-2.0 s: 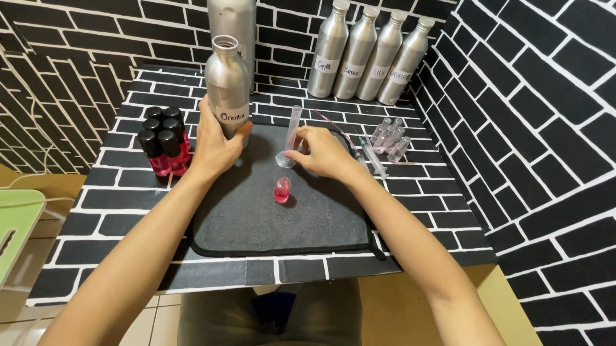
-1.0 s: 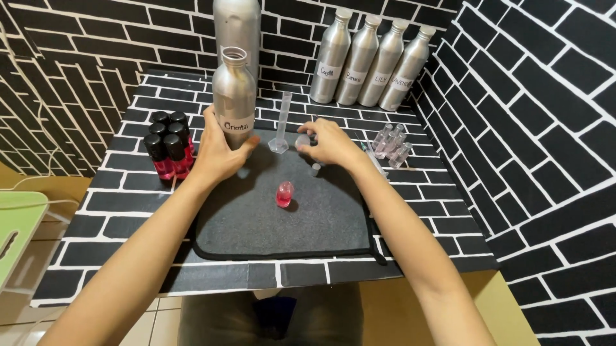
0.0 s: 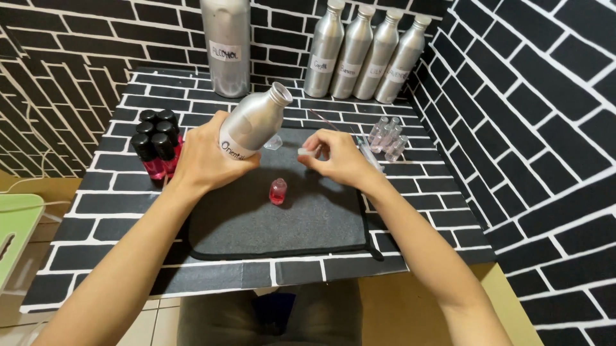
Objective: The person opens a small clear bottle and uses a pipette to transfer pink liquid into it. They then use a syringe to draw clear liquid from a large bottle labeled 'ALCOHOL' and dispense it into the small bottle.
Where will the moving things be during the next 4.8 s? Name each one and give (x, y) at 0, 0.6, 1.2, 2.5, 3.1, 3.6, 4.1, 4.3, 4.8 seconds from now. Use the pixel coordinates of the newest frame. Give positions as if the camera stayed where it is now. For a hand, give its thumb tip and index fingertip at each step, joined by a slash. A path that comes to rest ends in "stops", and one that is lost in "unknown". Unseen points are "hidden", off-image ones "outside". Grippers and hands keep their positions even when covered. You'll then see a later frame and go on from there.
aluminium bottle labeled Oriental: (253, 122) (272, 139) (276, 144) (273, 144) (271, 143) (275, 149) (269, 143) stops
silver screw cap: (305, 154) (321, 116) (318, 129) (315, 128) (313, 127) (316, 135) (312, 125) stops
left hand: (261, 159)/(235, 127) (269, 173)/(250, 135) (270, 177)/(254, 137) (267, 177)/(253, 138) (267, 176)/(252, 139) (271, 181)/(259, 140) (266, 176)/(252, 138) stops
right hand: (300, 159)/(310, 152) (322, 126)/(326, 95) (315, 139)/(313, 115) (318, 136)/(311, 116) (316, 133)/(306, 111) (310, 131)/(325, 139) (320, 133)/(309, 113) (314, 139)/(310, 114) (315, 134)/(309, 114)

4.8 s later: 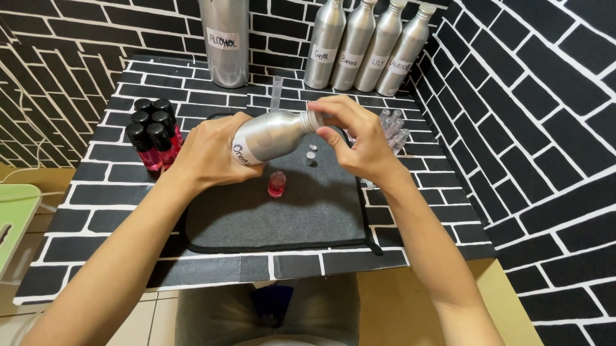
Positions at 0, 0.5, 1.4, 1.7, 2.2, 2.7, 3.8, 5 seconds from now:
aluminium bottle labeled Oriental: (270, 136) (271, 136) (269, 137) (269, 138) (250, 96) (273, 111) (300, 106) (299, 65)
silver screw cap: (315, 120) (316, 121) (314, 123) (314, 124) (267, 56) (293, 76) (342, 65) (309, 15)
left hand: (266, 169)/(254, 129) (265, 170)/(254, 130) (262, 170)/(255, 129) (262, 170)/(256, 129) (273, 137)/(244, 103) (276, 150)/(260, 112) (279, 155)/(268, 104) (260, 149)/(257, 136)
right hand: (317, 126)/(310, 104) (326, 115)/(317, 94) (311, 132)/(313, 107) (310, 132)/(313, 116) (281, 141)/(290, 107) (263, 148)/(283, 109) (279, 133)/(309, 115) (282, 78)/(311, 58)

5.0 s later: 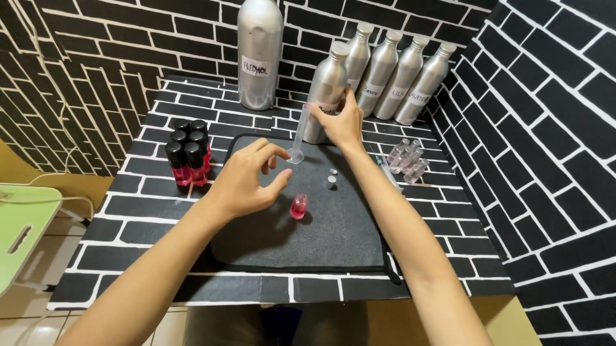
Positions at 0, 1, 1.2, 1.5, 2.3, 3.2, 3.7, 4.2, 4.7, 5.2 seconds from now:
aluminium bottle labeled Oriental: (326, 93) (318, 82) (318, 81) (317, 79) (322, 73) (323, 71) stops
silver screw cap: (340, 49) (329, 36) (328, 35) (328, 34) (334, 29) (335, 30) (335, 27) stops
left hand: (291, 172)/(288, 159) (284, 182)/(282, 174) (285, 182)/(283, 173) (287, 183)/(283, 174) (286, 186)/(283, 178) (297, 243)/(285, 175) (299, 249)/(284, 180) (299, 242)/(284, 180) (281, 195)/(277, 166) (283, 184)/(274, 161)
right hand: (310, 104)/(338, 87) (308, 115)/(328, 102) (310, 122)/(328, 95) (317, 122)/(305, 99) (320, 115)/(306, 100) (328, 125)/(317, 99) (324, 120)/(319, 94) (323, 121)/(314, 93) (334, 118)/(329, 98) (326, 196)/(343, 162)

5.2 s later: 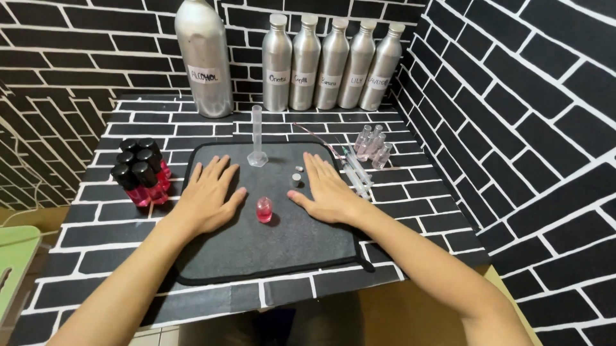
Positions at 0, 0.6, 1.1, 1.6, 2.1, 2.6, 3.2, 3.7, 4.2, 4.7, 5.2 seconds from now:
clear graduated cylinder: (257, 136) (257, 136) (257, 136) (257, 136) (257, 136) (257, 136) (257, 136) (255, 137) (273, 126) (270, 132) (258, 143)
large aluminium bottle labeled ALCOHOL: (205, 60) (206, 59) (204, 48) (206, 51) (211, 79) (208, 112) (195, 113) (196, 114) (195, 111) stops
cream cap with red ring: hidden hidden outside outside (200, 13) (195, 48) (186, 49) (195, 46) stops
left hand: (245, 190)/(236, 168) (227, 118)/(200, 91) (236, 92)/(183, 68) (236, 95)/(187, 72) (245, 131)/(195, 105) (248, 165)/(194, 134) (237, 165)/(179, 136) (241, 172)/(176, 131) (235, 163)/(178, 129) (237, 162)/(180, 118) (242, 152)/(175, 102)
right hand: (290, 196)/(305, 159) (290, 195)/(306, 163) (294, 197)/(305, 166) (292, 196)/(304, 166) (292, 195)/(305, 165) (292, 196)/(305, 165) (292, 196)/(305, 165) (263, 148)/(271, 122) (273, 136)/(280, 132) (281, 142)/(290, 120) (296, 165)/(296, 157)

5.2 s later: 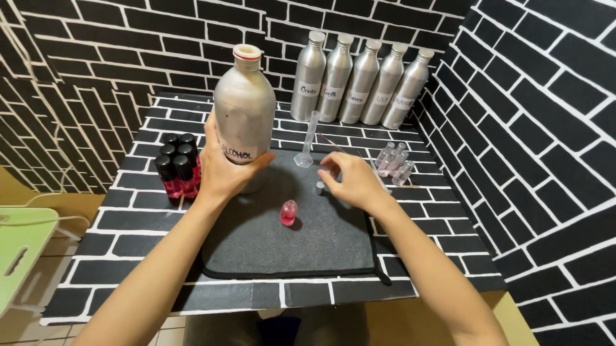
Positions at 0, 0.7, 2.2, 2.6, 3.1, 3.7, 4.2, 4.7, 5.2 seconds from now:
large aluminium bottle labeled ALCOHOL: (244, 110) (280, 127) (296, 147) (289, 142) (285, 141) stops
cream cap with red ring: (247, 53) (320, 91) (350, 130) (340, 123) (332, 116) (332, 114) stops
left hand: (277, 155)/(220, 103) (280, 167)/(249, 110) (281, 182)/(269, 123) (276, 180)/(262, 118) stops
right hand: (321, 173)/(322, 166) (354, 134)/(345, 128) (343, 133)/(344, 119) (342, 131)/(332, 107) (324, 107)/(337, 111) (326, 126)/(330, 88) (324, 108)/(328, 106) (328, 120)/(325, 89) (321, 112)/(328, 107)

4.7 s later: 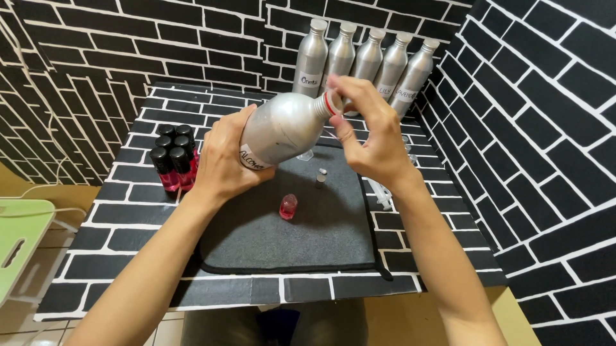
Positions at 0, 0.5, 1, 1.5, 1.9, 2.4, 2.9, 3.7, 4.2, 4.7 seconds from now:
large aluminium bottle labeled ALCOHOL: (282, 130) (283, 131) (282, 131) (280, 128) (276, 125) stops
cream cap with red ring: (333, 102) (334, 102) (336, 104) (355, 114) (293, 166) (283, 168) stops
syringe with long needle: hidden hidden hidden (370, 175) (370, 175) (370, 175) (370, 175) (370, 175) (361, 177) (360, 157)
left hand: (276, 167)/(256, 105) (277, 170)/(257, 107) (278, 167)/(256, 105) (277, 165)/(252, 103) (277, 164)/(247, 104) (281, 165)/(246, 104) stops
right hand: (330, 112)/(327, 79) (323, 103)/(330, 98) (338, 111)/(323, 94) (351, 119)/(357, 106) (291, 173)/(289, 157) (280, 171)/(286, 155) (335, 156)/(335, 149) (362, 158)/(364, 157) (363, 182)/(370, 173) (366, 151)/(372, 148)

